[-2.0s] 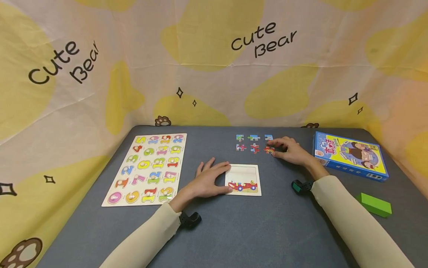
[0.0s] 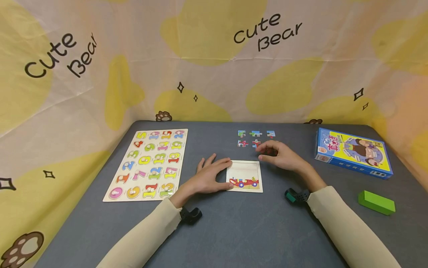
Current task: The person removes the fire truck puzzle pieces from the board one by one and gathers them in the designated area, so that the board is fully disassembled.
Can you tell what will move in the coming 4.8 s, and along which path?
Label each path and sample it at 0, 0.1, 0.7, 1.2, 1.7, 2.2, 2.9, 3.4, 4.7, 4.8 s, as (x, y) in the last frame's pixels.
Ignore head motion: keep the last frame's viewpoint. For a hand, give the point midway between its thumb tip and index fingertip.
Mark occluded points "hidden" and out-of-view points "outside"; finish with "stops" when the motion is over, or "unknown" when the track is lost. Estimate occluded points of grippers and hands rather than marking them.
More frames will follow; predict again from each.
right hand: (255, 155) (254, 157) (241, 168) (235, 178) stops

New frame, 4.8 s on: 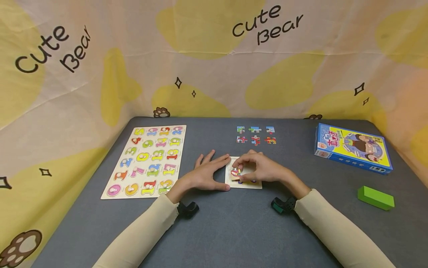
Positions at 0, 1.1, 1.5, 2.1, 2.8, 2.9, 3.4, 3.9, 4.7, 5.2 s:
red and white striped jigsaw piece: (235, 173) (248, 154) (244, 151) stops
right hand: (234, 175) (246, 155) (242, 152) (242, 152) (242, 152) (242, 152) (241, 152) (243, 152) (249, 164) (245, 171)

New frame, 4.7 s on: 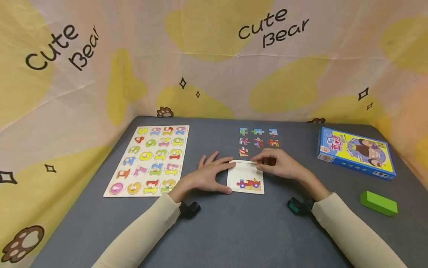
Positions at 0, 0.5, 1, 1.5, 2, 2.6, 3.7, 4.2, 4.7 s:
red jigsaw piece with blue wheel: (244, 184) (244, 184) (244, 184) (245, 184) (245, 184) (245, 183) (245, 184) (246, 181) (251, 175)
right hand: (252, 165) (248, 173) (245, 182) (246, 183) (246, 183) (244, 185) (243, 185) (244, 182) (248, 175)

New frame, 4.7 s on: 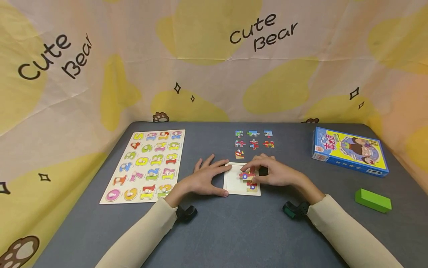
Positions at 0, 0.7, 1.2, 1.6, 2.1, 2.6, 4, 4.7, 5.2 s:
red jigsaw piece with blue wheel: (247, 176) (257, 163) (257, 158) (255, 157) stops
right hand: (244, 177) (255, 163) (255, 158) (253, 158) (252, 156) (255, 157) (256, 155) (257, 160) (252, 167)

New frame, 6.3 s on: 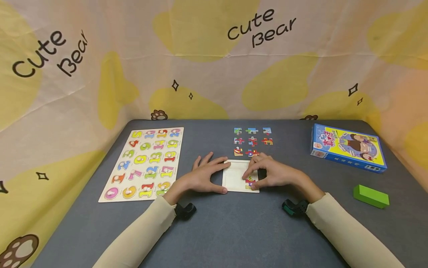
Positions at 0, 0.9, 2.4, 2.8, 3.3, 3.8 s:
red and yellow jigsaw piece with wheel: (251, 184) (251, 183) (251, 182) (254, 174) (261, 164) (270, 156)
right hand: (245, 185) (246, 185) (246, 186) (249, 175) (257, 166) (265, 157)

